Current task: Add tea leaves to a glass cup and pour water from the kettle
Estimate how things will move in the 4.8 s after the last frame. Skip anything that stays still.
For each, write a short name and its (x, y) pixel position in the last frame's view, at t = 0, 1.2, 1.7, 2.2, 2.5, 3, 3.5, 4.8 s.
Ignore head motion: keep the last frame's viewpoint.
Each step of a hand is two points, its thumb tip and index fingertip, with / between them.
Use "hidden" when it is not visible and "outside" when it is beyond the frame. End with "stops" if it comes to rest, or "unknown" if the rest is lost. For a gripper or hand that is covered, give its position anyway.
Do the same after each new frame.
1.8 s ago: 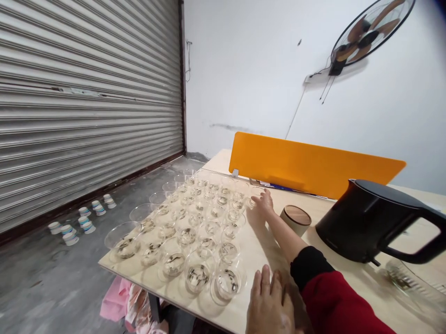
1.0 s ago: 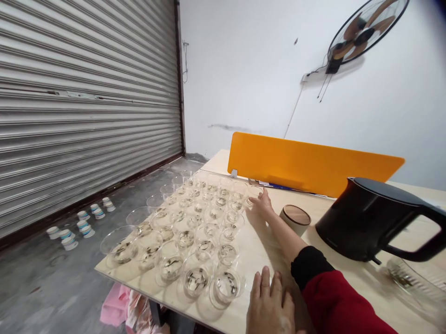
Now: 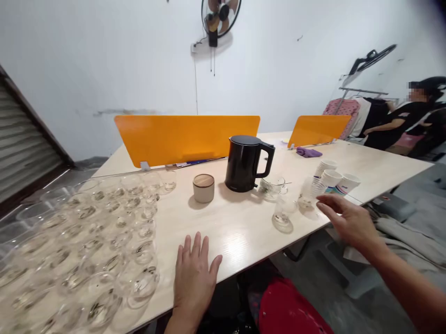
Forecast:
clear plastic cup: (284, 212) (286, 210) (287, 207) (227, 216) (209, 214) stops
beige ceramic tea canister: (203, 190) (203, 190) (203, 190) (203, 190) (203, 190) (203, 190) (201, 189) (219, 241)
round wooden lid: (203, 180) (203, 180) (203, 180) (203, 180) (203, 180) (203, 180) (200, 179) (221, 233)
left hand: (215, 254)/(207, 238) (215, 255)/(206, 239) (215, 254)/(206, 238) (215, 252)/(206, 236) (216, 251)/(205, 235) (216, 251)/(206, 235) (216, 251)/(206, 234) (239, 253)/(212, 221)
right hand: (313, 205)/(311, 201) (290, 210)/(288, 215) (300, 202)/(297, 204) (237, 214)/(234, 219) (215, 213)/(213, 219) (219, 206)/(211, 197) (194, 188)/(195, 173) (216, 248)/(212, 217)

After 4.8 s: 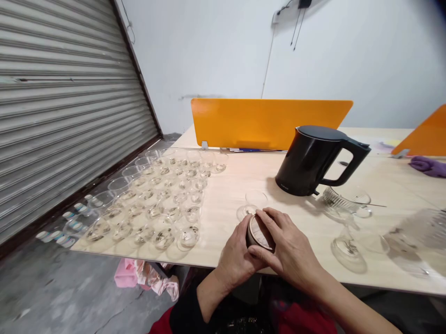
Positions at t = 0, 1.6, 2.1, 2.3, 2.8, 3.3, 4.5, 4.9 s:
round wooden lid: (261, 231) (298, 231) stops
long golden teaspoon: (367, 203) (367, 203) (371, 202) (353, 209) (292, 235) (280, 243) (287, 222) (282, 234)
right hand: (253, 243)/(256, 212) (381, 208)/(405, 198) (396, 202)/(383, 204) unknown

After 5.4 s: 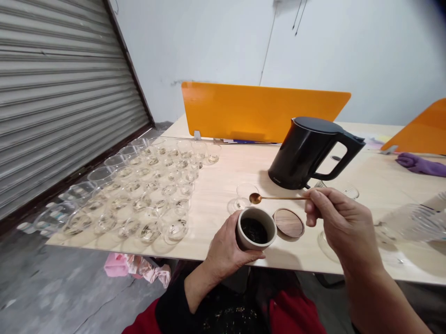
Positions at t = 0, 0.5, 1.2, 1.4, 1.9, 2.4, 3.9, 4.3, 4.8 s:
beige ceramic tea canister: (254, 232) (254, 232) (254, 233) (254, 234) (254, 235) (254, 232) (249, 166) (243, 170) (242, 170)
long golden teaspoon: (279, 199) (267, 187) (316, 193) (375, 198) (355, 199) (352, 197) stops
left hand: (264, 256)/(246, 212) (265, 256)/(246, 211) (263, 255)/(246, 213) (262, 252)/(245, 213) (261, 252)/(245, 214) (264, 254)/(245, 213) (242, 241)/(244, 224) stops
right hand: (312, 193)/(305, 198) (291, 193)/(283, 190) (352, 212)/(346, 205) (410, 222)/(402, 215) (369, 200)/(361, 201) (378, 200)/(377, 195) (246, 165)/(252, 149) (242, 170)/(244, 154) (273, 189)/(277, 175)

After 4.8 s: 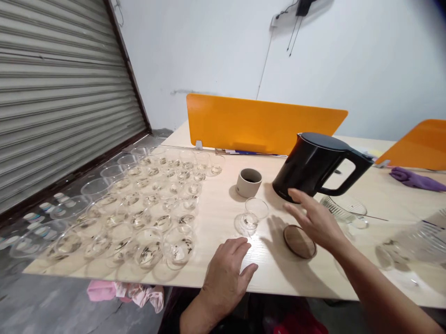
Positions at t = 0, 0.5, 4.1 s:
round wooden lid: (299, 241) (294, 207) (249, 176)
black electric kettle: (309, 168) (309, 168) (352, 280)
left hand: (252, 264)/(254, 247) (253, 266)/(256, 251) (364, 333)/(318, 257)

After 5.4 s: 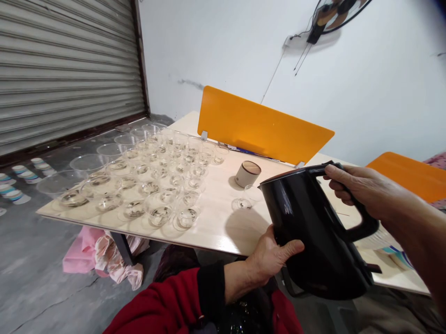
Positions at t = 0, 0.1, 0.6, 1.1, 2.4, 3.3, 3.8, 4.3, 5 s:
black electric kettle: (312, 232) (312, 232) (312, 231) (311, 231) (314, 213) (294, 176) (293, 173) (299, 171) (299, 171)
left hand: (308, 243)/(294, 223) (308, 242)/(293, 223) (309, 242)/(294, 222) (305, 242)/(292, 222) (300, 237)/(277, 204) (264, 234)/(261, 219) (248, 214)/(247, 208) (250, 208)/(239, 189) (244, 218)/(242, 200)
right hand: (322, 165)/(325, 178) (321, 165)/(324, 178) (324, 166)/(327, 178) (319, 164)/(324, 177) (375, 195)/(385, 214) (339, 158)/(335, 169) (343, 158)/(330, 162) (293, 191)/(284, 184) (262, 205)/(255, 197)

